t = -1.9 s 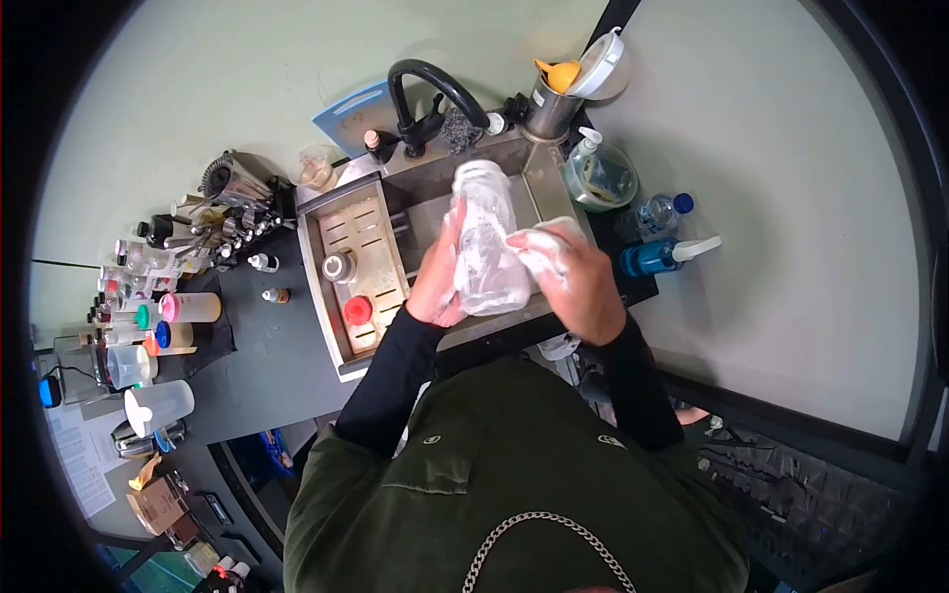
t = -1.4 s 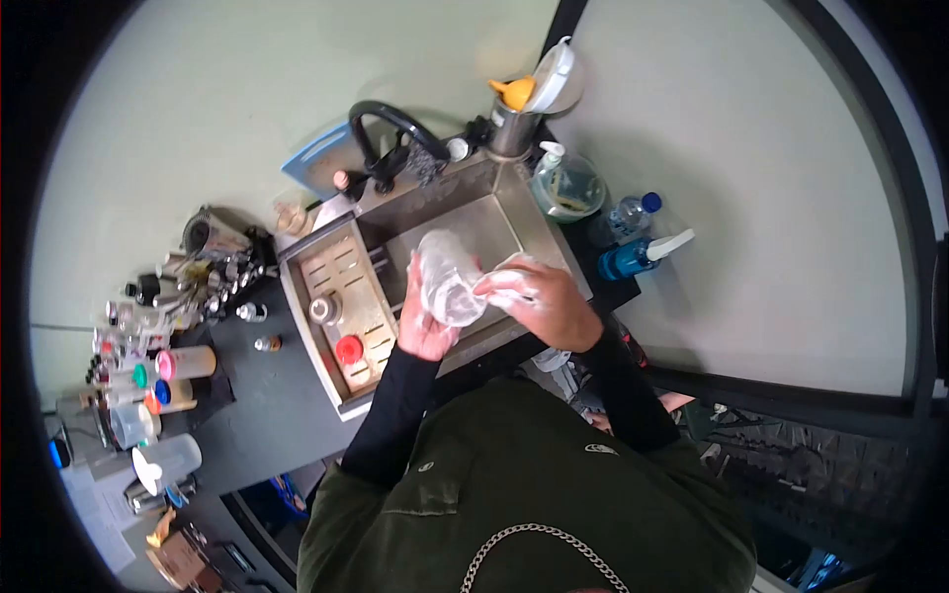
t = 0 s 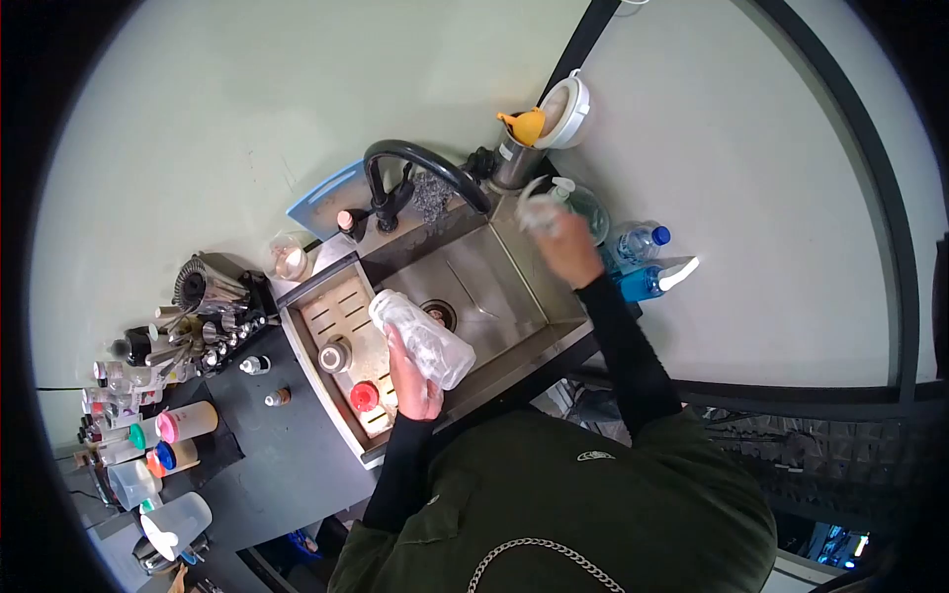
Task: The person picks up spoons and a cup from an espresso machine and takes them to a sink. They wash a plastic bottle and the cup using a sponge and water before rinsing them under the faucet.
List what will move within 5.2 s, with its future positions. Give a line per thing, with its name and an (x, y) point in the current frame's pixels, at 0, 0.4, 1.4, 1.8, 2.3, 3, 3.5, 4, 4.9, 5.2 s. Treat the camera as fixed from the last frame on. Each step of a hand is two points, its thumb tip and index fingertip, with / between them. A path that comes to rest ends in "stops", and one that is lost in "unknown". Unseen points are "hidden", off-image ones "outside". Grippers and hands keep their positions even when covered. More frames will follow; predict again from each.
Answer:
clear plastic bottle: (423, 339) (422, 348) (483, 276) (473, 267) (450, 251) (495, 238) (480, 240) (489, 254) (459, 245) (488, 222)
soapy sponge: (537, 212) (577, 222) stops
left hand: (386, 331)/(407, 310) (390, 336)/(413, 318) (482, 269)/(468, 234) (483, 263)/(478, 228) (444, 233)/(462, 225) (502, 228)/(502, 208) (504, 250)/(483, 222) (507, 251)/(479, 225) (438, 249)/(449, 242) (490, 278)/(456, 239)
right hand: (531, 224)/(525, 212) (474, 241)/(472, 218) (480, 243)/(474, 248) (480, 232)/(455, 234) (437, 262)/(437, 240) (502, 221)/(499, 218) (459, 241)/(457, 224) (506, 231)/(470, 232) (496, 226)/(474, 221) (490, 210)/(462, 211)

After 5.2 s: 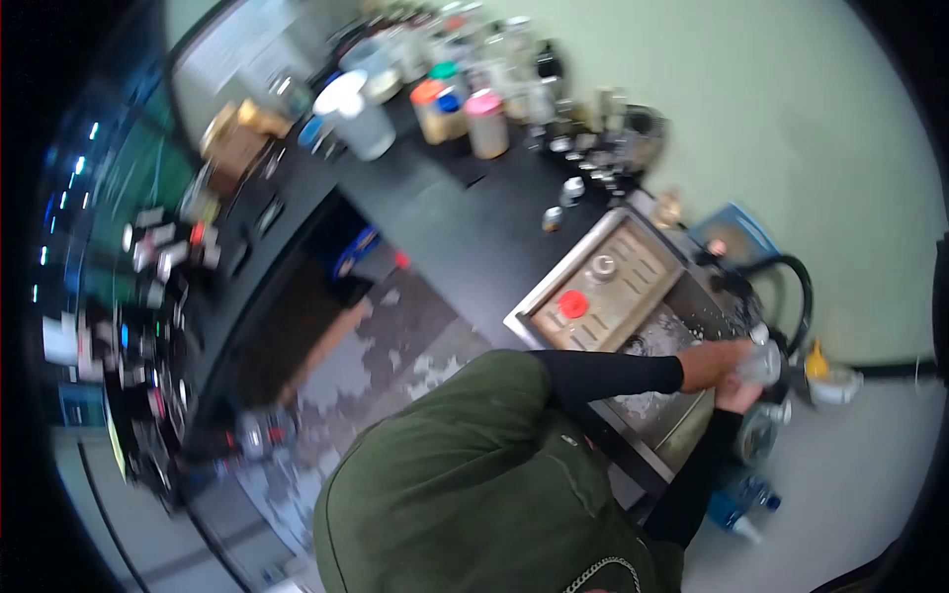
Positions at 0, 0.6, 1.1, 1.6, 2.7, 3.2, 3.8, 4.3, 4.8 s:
clear plastic bottle: (758, 365) (739, 365) (751, 358) (736, 352) (733, 370) (737, 350) (730, 360) (744, 370) (749, 370)
left hand: (732, 382)/(751, 344) (742, 389)/(756, 345) (761, 343)/(760, 365) (754, 338)/(749, 353) (741, 344)/(746, 353) (740, 370)/(753, 336) (746, 334)/(741, 336) (754, 377)/(767, 350) (751, 364)/(758, 345)
right hand: (757, 363)/(748, 342) (752, 359)/(748, 345) (760, 359)/(761, 365) (760, 351)/(759, 347) (714, 374)/(746, 371) (723, 357)/(750, 348) (719, 376)/(756, 361) (729, 362)/(759, 359) (731, 372)/(771, 366)

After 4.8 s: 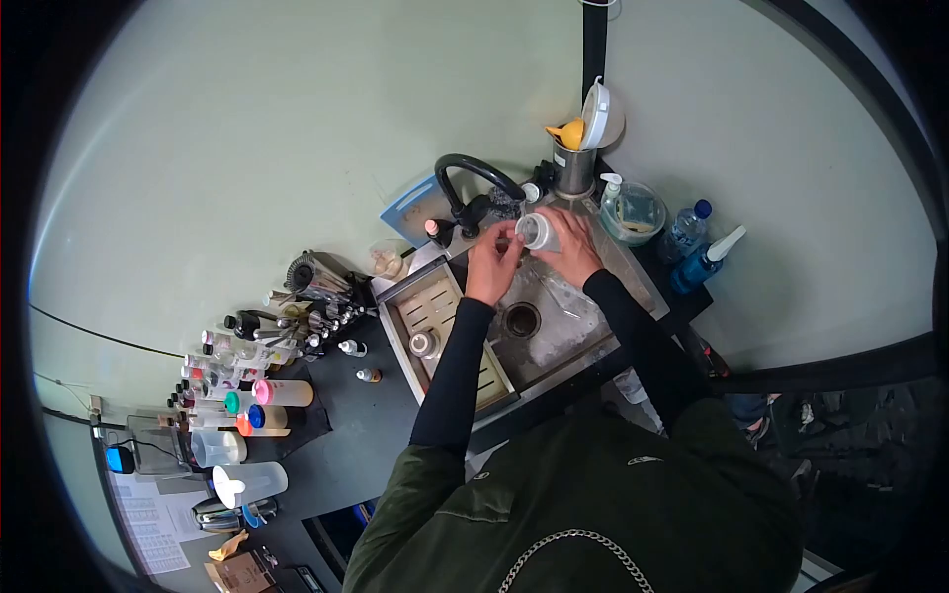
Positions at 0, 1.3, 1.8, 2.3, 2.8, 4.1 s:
clear plastic bottle: (540, 234) (530, 274) (531, 231) (536, 244) (553, 252) (526, 258)
left hand: (527, 238)/(513, 222) (534, 231)/(527, 232) (543, 238)/(535, 227) (549, 246)/(536, 245) (535, 192)/(547, 197) (557, 279)/(529, 238)
right hand: (538, 254)/(542, 208) (517, 267)/(527, 230) (525, 244)/(531, 209) (528, 274)/(541, 228) (539, 251)/(558, 220) (539, 224)/(514, 239)

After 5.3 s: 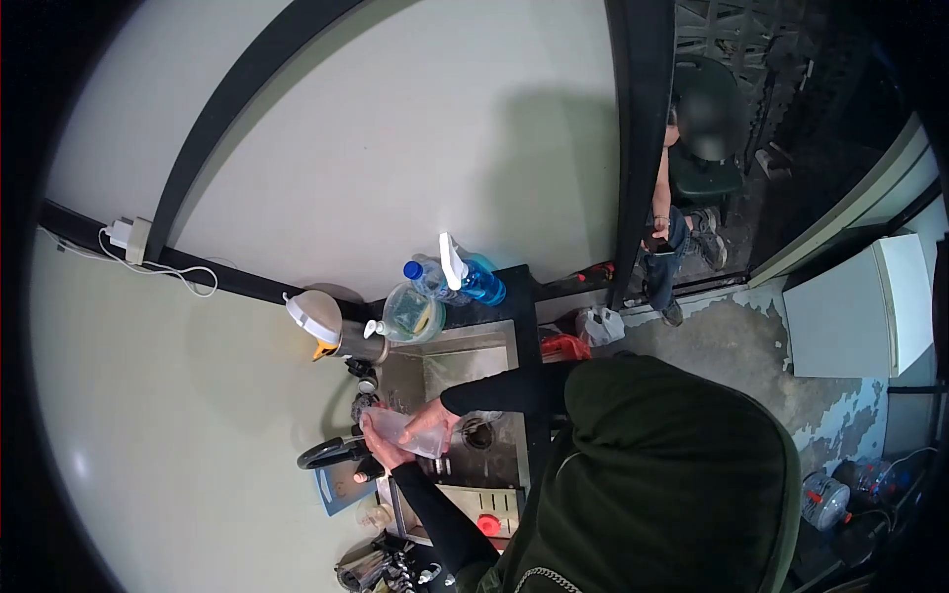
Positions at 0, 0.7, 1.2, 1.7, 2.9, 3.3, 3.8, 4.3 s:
clear plastic bottle: (405, 431) (392, 422) (385, 428) (401, 427) (417, 435) (423, 432) (428, 440) (398, 445)
left hand: (361, 419)/(377, 408) (395, 435)/(408, 416) (363, 445)/(369, 420) (399, 443)/(384, 435) (406, 435)/(385, 433) (410, 436)/(395, 430) (412, 438)/(397, 440) (405, 448)/(375, 452)
right hand: (403, 443)/(408, 443) (401, 440)/(376, 404) (382, 446)/(371, 417) (380, 403)/(386, 422) (431, 441)/(404, 417) (427, 439)/(401, 409) (432, 446)/(408, 423) (425, 440)/(396, 419)

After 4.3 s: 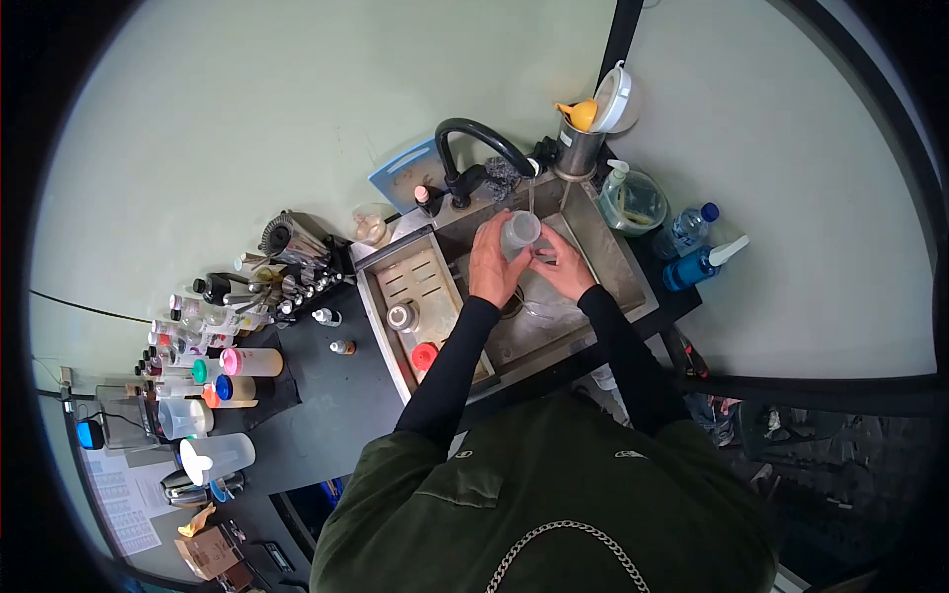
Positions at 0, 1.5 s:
left hand: (527, 250)/(510, 216) (486, 240)/(484, 229)
right hand: (529, 264)/(538, 222) (519, 236)/(533, 202)

